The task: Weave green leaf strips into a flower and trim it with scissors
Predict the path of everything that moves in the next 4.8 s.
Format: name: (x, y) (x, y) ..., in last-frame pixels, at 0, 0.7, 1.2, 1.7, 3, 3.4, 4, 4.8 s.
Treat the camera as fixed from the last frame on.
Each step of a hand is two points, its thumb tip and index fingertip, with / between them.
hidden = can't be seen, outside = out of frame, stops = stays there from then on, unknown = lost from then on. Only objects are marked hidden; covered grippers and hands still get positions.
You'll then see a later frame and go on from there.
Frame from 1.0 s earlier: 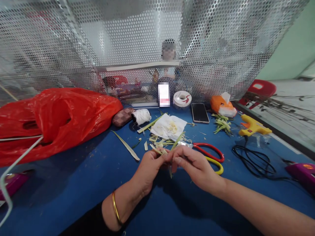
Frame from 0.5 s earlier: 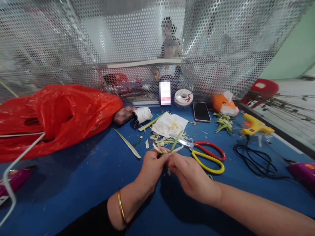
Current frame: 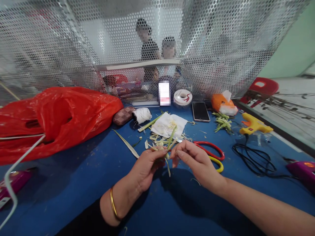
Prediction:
woven green leaf flower: (167, 153) (169, 156) (166, 153) (169, 158) (167, 170) (169, 170) (168, 170) (168, 174)
right hand: (177, 151)/(175, 157) (173, 158)/(169, 158) (175, 156)/(178, 163) (174, 150)/(177, 158) (177, 162)/(175, 160) (175, 157)/(174, 163) (174, 158)/(172, 162) (173, 159)/(174, 165)

